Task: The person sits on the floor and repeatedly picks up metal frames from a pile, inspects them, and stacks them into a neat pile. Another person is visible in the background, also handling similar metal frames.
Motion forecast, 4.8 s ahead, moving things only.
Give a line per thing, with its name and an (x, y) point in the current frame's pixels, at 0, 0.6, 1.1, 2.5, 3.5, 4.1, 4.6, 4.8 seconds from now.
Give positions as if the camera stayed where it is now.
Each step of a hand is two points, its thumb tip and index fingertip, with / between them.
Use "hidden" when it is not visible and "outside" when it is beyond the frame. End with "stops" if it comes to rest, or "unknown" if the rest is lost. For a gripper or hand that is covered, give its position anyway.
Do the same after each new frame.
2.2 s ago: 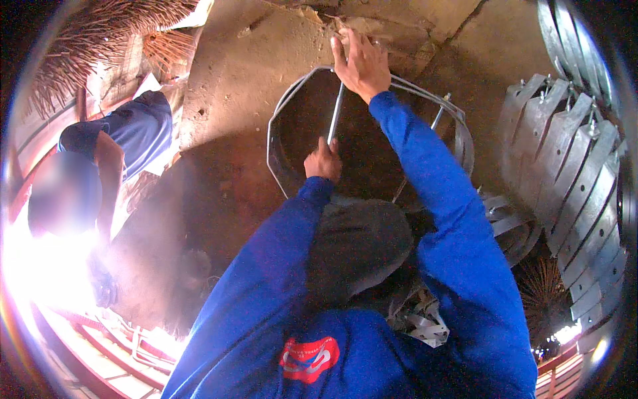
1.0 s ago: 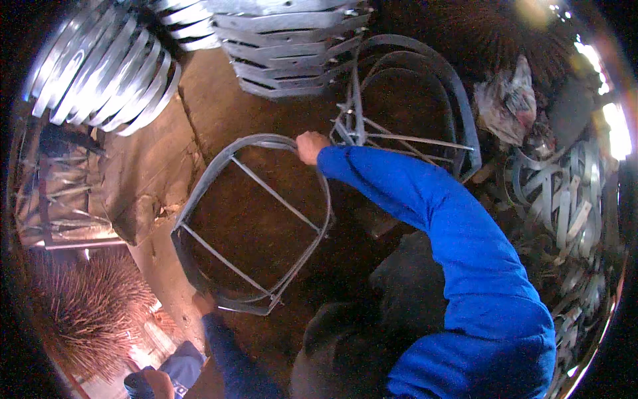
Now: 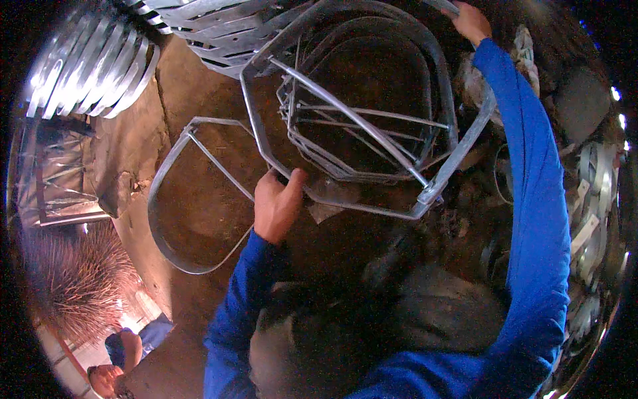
D-shaped metal frame with crossbar: (369, 100) (370, 103) (366, 103) (369, 84) stops
D-shaped metal frame with crossbar: (207, 194) (207, 194) (207, 194) (208, 198) (211, 176) (244, 107) (146, 179) (142, 232)
left hand: (298, 172)/(295, 177) (323, 162)/(323, 150) (326, 162)/(314, 163) (180, 251)/(174, 260) (188, 279)/(192, 279) (238, 216)/(240, 216) (63, 176)/(88, 136) (58, 235)/(72, 210)
right hand: (456, 15)/(458, 11) (449, 15)/(450, 18) (435, 20)/(435, 15) (241, 195)/(254, 178) (203, 164)/(226, 163) (231, 160)/(269, 152) (209, 254)/(190, 228) (216, 316)/(233, 301)

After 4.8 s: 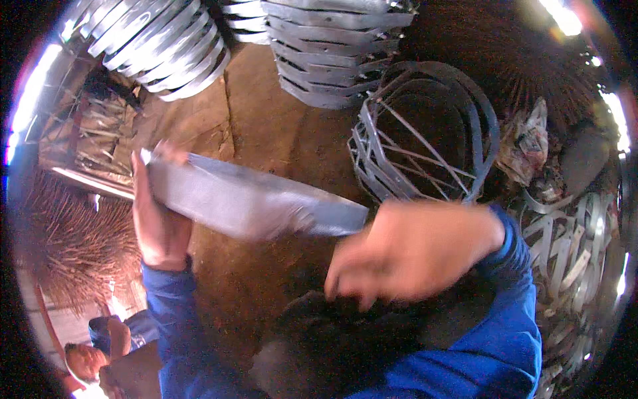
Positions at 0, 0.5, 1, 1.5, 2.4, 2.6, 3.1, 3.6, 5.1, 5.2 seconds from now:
D-shaped metal frame with crossbar: (251, 198) (233, 239) (236, 231) (384, 130) (439, 147) (432, 146) (431, 152) (448, 145) (479, 134) (479, 134)
left hand: (135, 162)/(165, 147) (134, 255)/(147, 254) (141, 265)/(143, 256) (314, 268)/(319, 247) (453, 221)/(456, 230) (451, 214)/(453, 224) (437, 204)/(436, 223) (386, 226)/(378, 226) (279, 268)/(274, 262) (276, 268)/(271, 264)
right hand: (349, 275)/(351, 271) (321, 228)/(344, 226) (323, 225)/(332, 231) (528, 66)/(535, 75) (476, 69)/(481, 64) (469, 72)/(475, 67) (472, 73)/(477, 65) (453, 221)/(453, 199) (466, 215)/(472, 193) (468, 213)/(472, 189)

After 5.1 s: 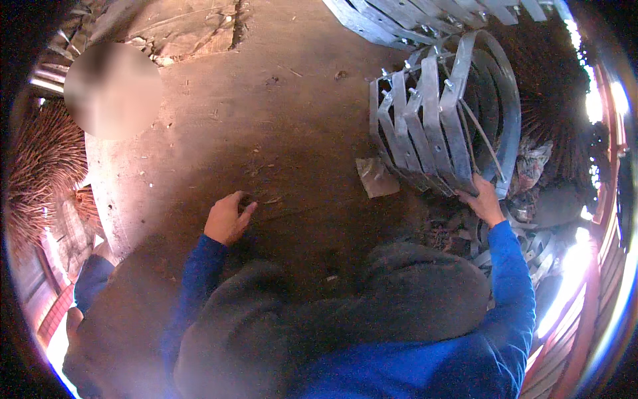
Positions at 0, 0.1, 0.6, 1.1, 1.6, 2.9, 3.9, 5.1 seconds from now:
D-shaped metal frame with crossbar: hidden hidden hidden (94, 281) (94, 281) (78, 267) (253, 144) (271, 147)
D-shaped metal frame with crossbar: hidden hidden hidden (99, 279) (99, 279) (77, 245) (251, 160) (259, 148)
left hand: (252, 206)/(243, 197) (247, 206)/(239, 198) (270, 212)/(260, 206) (265, 213)/(254, 205) (76, 243)/(80, 231) unknown
right hand: (461, 194)/(470, 176) (462, 192)/(471, 173) (479, 202)/(486, 185) (476, 203)/(486, 188) (476, 205)/(485, 189) (496, 204)/(510, 190) (376, 170)/(370, 175) (346, 157)/(332, 144)

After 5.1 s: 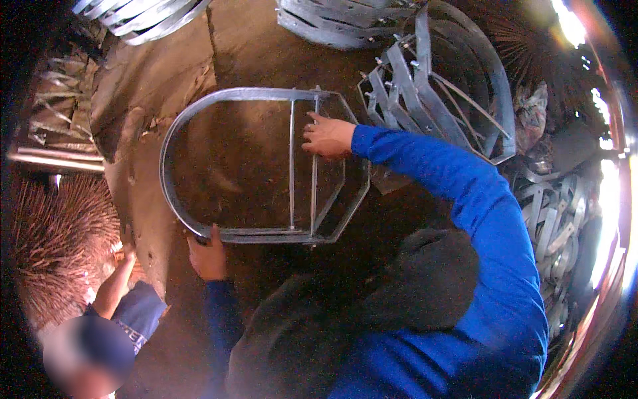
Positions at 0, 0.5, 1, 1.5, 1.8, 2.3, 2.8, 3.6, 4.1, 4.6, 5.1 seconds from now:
D-shaped metal frame with crossbar: (267, 166) (266, 169) (266, 170) (252, 164) (253, 164) (250, 167) (242, 173) (267, 154) (278, 143) (277, 146) (286, 146)
D-shaped metal frame with crossbar: (255, 166) (255, 166) (255, 166) (255, 166) (255, 166) (253, 173) (245, 178) (268, 160) (278, 148) (272, 155) (278, 162)
left hand: (219, 225)/(201, 231) (282, 239)/(280, 249) (257, 234)/(264, 240) (250, 232)/(251, 244) (254, 231)/(256, 243) (253, 239)/(254, 248) (243, 243)/(248, 255) (326, 237)/(317, 252) (204, 188)/(188, 202) (296, 226)/(284, 237) (323, 215)/(328, 231)
right hand: (322, 150)/(306, 143) (299, 103)/(304, 79) (343, 119)/(356, 123) (332, 113)/(343, 118) (333, 113)/(341, 114) (332, 116)/(339, 118) (320, 120)/(329, 121) (316, 86)/(312, 65) (328, 118)/(332, 129) (318, 89)/(321, 66) (324, 81)/(330, 70)

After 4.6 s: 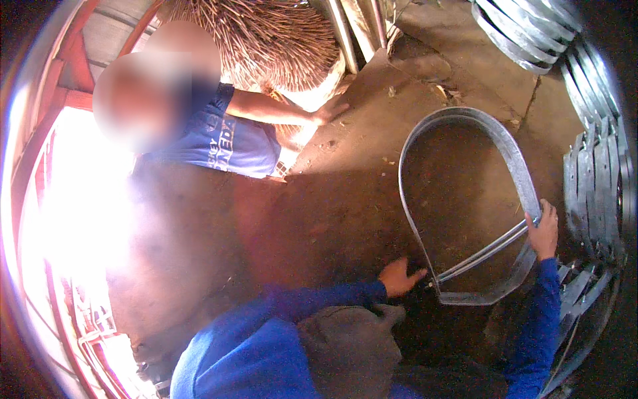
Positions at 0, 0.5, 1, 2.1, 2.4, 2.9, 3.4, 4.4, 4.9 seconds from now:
D-shaped metal frame with crossbar: (471, 205) (471, 212) (503, 231) (579, 335) (573, 331) (577, 355) (577, 355) (574, 350) (577, 349)
D-shaped metal frame with crossbar: (467, 208) (466, 217) (466, 217) (466, 217) (466, 217) (466, 217) (464, 215) (454, 208) (449, 203)
left hand: (427, 262)/(405, 254) (435, 276)/(422, 286) (378, 224)/(374, 226) unknown
right hand: (529, 213)/(544, 203) (533, 212)/(541, 209) (569, 269)/(568, 275) (546, 398)/outside (542, 398)/outside unknown

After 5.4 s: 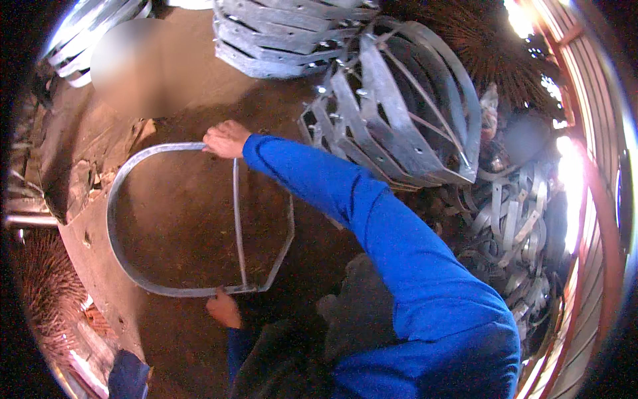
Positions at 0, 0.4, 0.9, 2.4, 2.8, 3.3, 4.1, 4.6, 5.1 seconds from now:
D-shaped metal frame with crossbar: (201, 219) (216, 202) (498, 149) (432, 110) (445, 97) stops
left hand: (220, 287)/(220, 296) (175, 299)/(185, 303) (414, 79)/(396, 75) (348, 28)/(347, 26) (396, 35)/(368, 31) (250, 289)/(238, 290) (286, 282)/(278, 283) (273, 286)/(265, 286) (248, 293)/(240, 293)
right hand: (206, 152)/(215, 143) (289, 129)/(303, 129) (523, 161)/(519, 169) (481, 114)/(482, 114) (497, 112)/(500, 113) (400, 213)/(401, 213) (421, 152)/(425, 130) (373, 193)/(366, 174) (351, 195)/(341, 176)

